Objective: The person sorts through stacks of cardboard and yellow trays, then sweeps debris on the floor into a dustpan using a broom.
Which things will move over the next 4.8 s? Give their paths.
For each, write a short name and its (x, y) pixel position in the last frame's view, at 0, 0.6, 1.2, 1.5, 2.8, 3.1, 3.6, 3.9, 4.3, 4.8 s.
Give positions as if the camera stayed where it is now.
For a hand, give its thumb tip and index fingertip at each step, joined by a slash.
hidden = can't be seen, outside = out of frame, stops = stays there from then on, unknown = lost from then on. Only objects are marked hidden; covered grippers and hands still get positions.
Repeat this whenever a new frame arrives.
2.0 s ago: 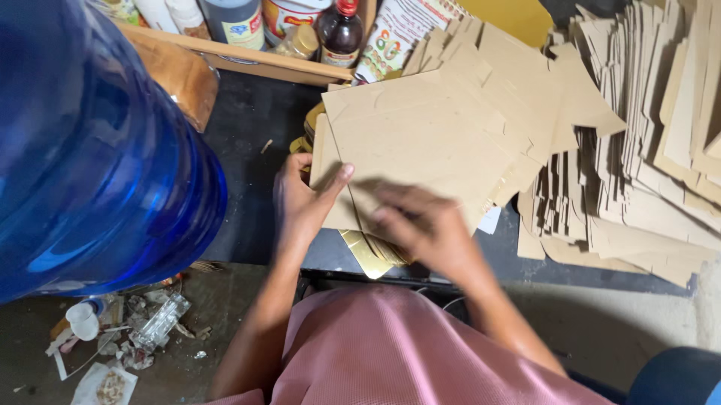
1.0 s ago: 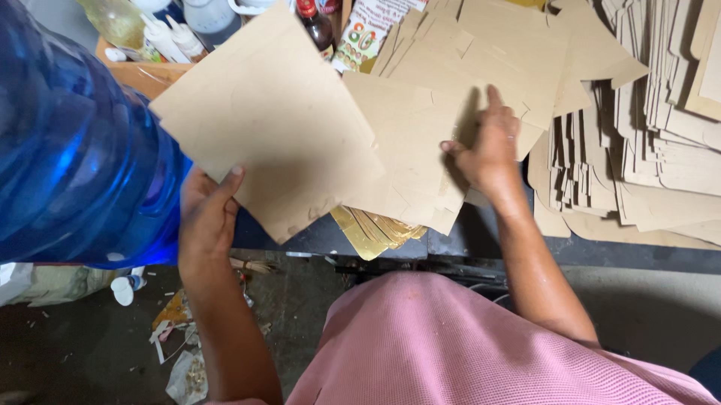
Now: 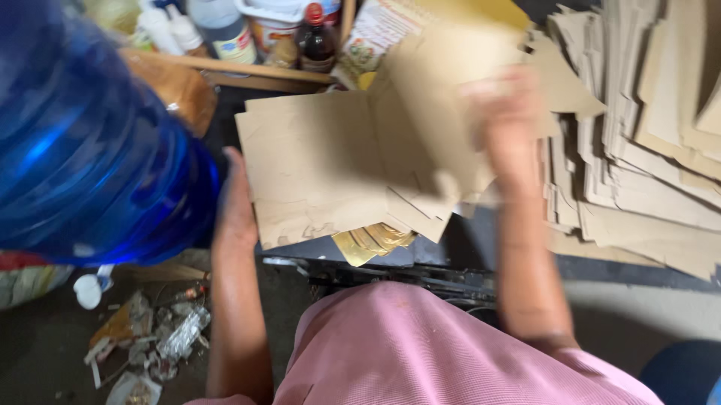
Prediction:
bundle of brown cardboard sheets: (313, 166) (393, 119) (430, 111) (397, 115) (394, 142) (402, 136) (331, 4) (465, 100) (466, 104) (441, 102)
square brown cardboard sheet: hidden hidden hidden (496, 75) (499, 25) hidden hidden hidden hidden hidden
left hand: (231, 153)/(266, 145) (343, 117)/(337, 96) (406, 101)/(391, 70) (375, 109)/(352, 86) (354, 83)/(338, 89) (379, 99)/(360, 94) (313, 39)/outside (433, 94)/(419, 57) (434, 87)/(405, 53) (433, 96)/(386, 54)
right hand: (502, 87)/(494, 75) (526, 148)/(504, 154) (485, 99)/(514, 79) (518, 93)/(536, 83) outside (482, 113)/(501, 101) (612, 115)/(607, 123) (606, 104)/(560, 105) (560, 109)/(569, 104) (466, 132)/(510, 109)

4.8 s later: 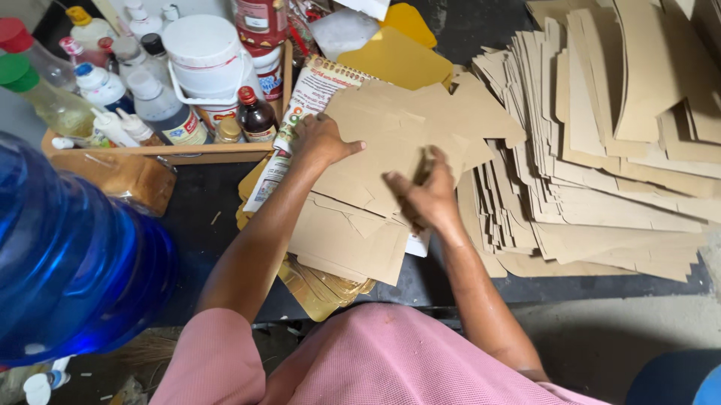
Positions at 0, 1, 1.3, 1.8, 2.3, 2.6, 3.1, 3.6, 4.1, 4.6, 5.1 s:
bundle of brown cardboard sheets: (372, 152) (373, 168) (407, 179) (442, 91) (394, 124) (387, 128) (360, 147) (364, 143) (336, 137) (343, 152) (346, 113)
square brown cardboard sheet: hidden hidden hidden hidden hidden hidden (452, 73) (610, 122) hidden hidden hidden
left hand: (365, 147)/(319, 118) (360, 149)/(328, 134) (391, 160)/(361, 144) (386, 110)/(350, 63) (347, 139)/(331, 111) (345, 132)/(320, 98) (328, 166)/(309, 135) (324, 153)/(315, 134) (301, 152)/(277, 125) (311, 148)/(302, 142) (313, 119)/(293, 88)
right hand: (394, 177)/(434, 149) (438, 163)/(474, 151) (452, 151)/(463, 153) (502, 122)/(526, 75) (465, 131)/(466, 129) (470, 132)/(450, 117) (509, 117)/(511, 111) (664, 119)/(682, 105) (434, 143)/(448, 142) (439, 142)/(436, 150) (390, 116)/(404, 89)

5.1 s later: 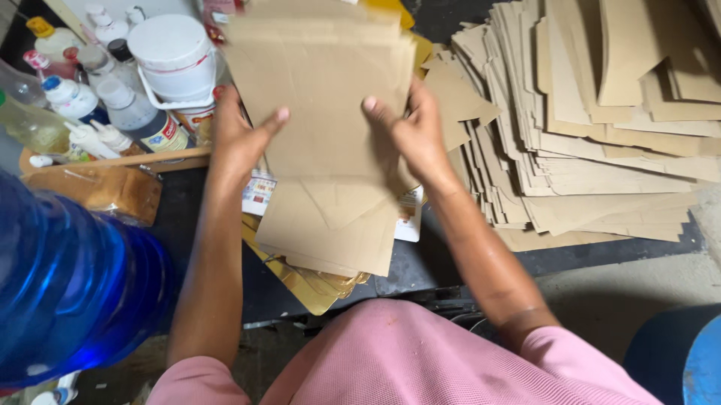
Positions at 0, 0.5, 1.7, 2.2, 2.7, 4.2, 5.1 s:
bundle of brown cardboard sheets: (321, 101) (312, 158) (327, 145) (322, 148) (313, 165) (305, 187) (311, 181)
left hand: (288, 110)/(264, 79) (287, 163)/(235, 119) (279, 163)/(262, 131) (280, 169)/(263, 134) (276, 183)/(254, 146) (284, 166)/(254, 130) (290, 177)/(254, 130)
right hand: (365, 100)/(378, 71) (357, 192)/(380, 134) (353, 116)/(346, 120) (362, 100)/(352, 94) (348, 91)/(344, 95) (401, 195)/(386, 167) (404, 183)/(407, 170)

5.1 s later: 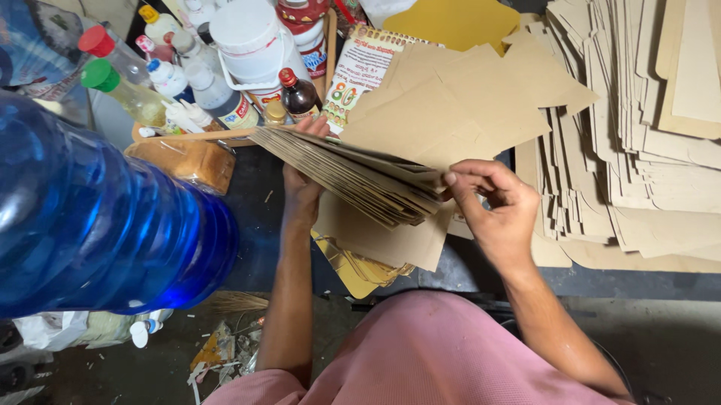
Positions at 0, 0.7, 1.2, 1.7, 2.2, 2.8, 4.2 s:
bundle of brown cardboard sheets: (355, 174) (351, 173) (350, 164) (362, 158) (381, 115) (406, 147) (371, 137)
few slotted cardboard sheets: hidden hidden (406, 163) (496, 147) (634, 28) hidden hidden
left hand: (335, 169)/(308, 118) (337, 169)/(307, 121) (331, 164)/(312, 122) (336, 155)/(317, 122) (349, 109)/(345, 102) (365, 142)/(363, 137) (348, 191)/(300, 139)
right hand: (452, 184)/(457, 171) (427, 223)/(426, 196) (447, 191)/(451, 177) (615, 154)/(611, 163) (669, 133)/(654, 112) (489, 166)/(496, 141) (430, 190)/(488, 120)

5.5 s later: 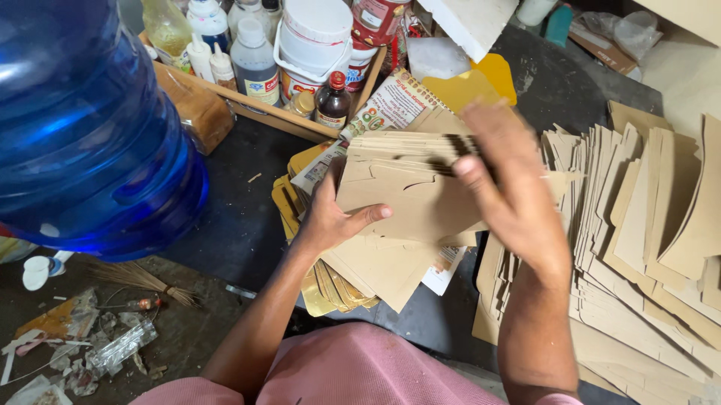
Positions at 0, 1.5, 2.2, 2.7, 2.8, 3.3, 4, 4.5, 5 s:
bundle of brown cardboard sheets: (411, 189) (300, 170) (293, 212) (295, 216) (287, 215) (302, 222) (306, 126) (315, 153) (319, 208)
rectangular brown cardboard sheet: hidden (440, 189) (429, 187) (470, 157) (454, 175) hidden hidden hidden hidden
notched die-cut cardboard sheet: (522, 182) (522, 182) (522, 182) (522, 182) (522, 182) (522, 182) (477, 189) (480, 167) (588, 194)
left hand: (390, 211)/(365, 163) (271, 179)/(256, 153) (254, 206)/(254, 199) (237, 206)/(243, 208) (232, 204)/(239, 210) (240, 200)/(256, 198) (283, 177)/(251, 148) (284, 175)/(263, 158) (282, 193)/(279, 191)
right hand: (452, 164)/(459, 114) (538, 216)/(543, 219) (434, 204)/(483, 186) (555, 166)/(563, 160) (520, 151)/(528, 134) (350, 161)/(376, 112) (518, 212)/(524, 224) (521, 186)/(527, 177) (623, 233)/(634, 223)

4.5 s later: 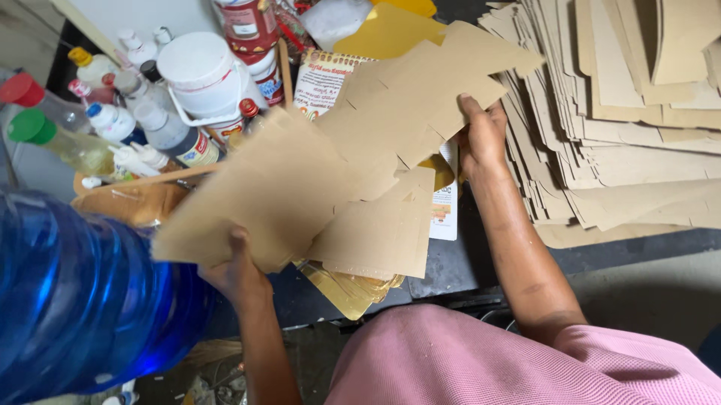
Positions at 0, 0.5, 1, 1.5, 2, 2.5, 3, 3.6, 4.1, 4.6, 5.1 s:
bundle of brown cardboard sheets: (259, 191) (295, 234) (319, 234) (252, 230) (219, 227) (270, 260) (259, 227) (329, 184) (302, 192) (210, 211) (218, 222)
notched die-cut cardboard sheet: (434, 96) (550, 58) (340, 193) hidden hidden hidden hidden hidden hidden hidden hidden
small stack of cardboard sheets: hidden (355, 131) (355, 131) (355, 131) (350, 151) (335, 159) (338, 188) hidden hidden hidden hidden
thin pile of cardboard sheets: (377, 231) (377, 231) (377, 231) (377, 231) (377, 231) (377, 231) (377, 231) (377, 231) (377, 231) (367, 217) (579, 45)
left hand: (240, 230)/(220, 222) (252, 243)/(255, 239) (247, 246)/(274, 223) (240, 249)/(211, 241) (208, 258)/(177, 250) (248, 272)/(231, 262) (228, 251)/(212, 238) (290, 245)/(286, 214) (299, 225)/(268, 205) (191, 265)/(214, 228) (202, 275)/(221, 235)
right hand: (466, 99)/(468, 87) (588, 87)/(595, 70) (365, 216)/(380, 196) (421, 142)/(454, 100) (395, 144)/(435, 91) (381, 135)/(396, 97) (419, 37)/outside (379, 143)/(410, 103) (342, 201)/(371, 113) (402, 280)/(367, 247) (621, 120)/(657, 92)

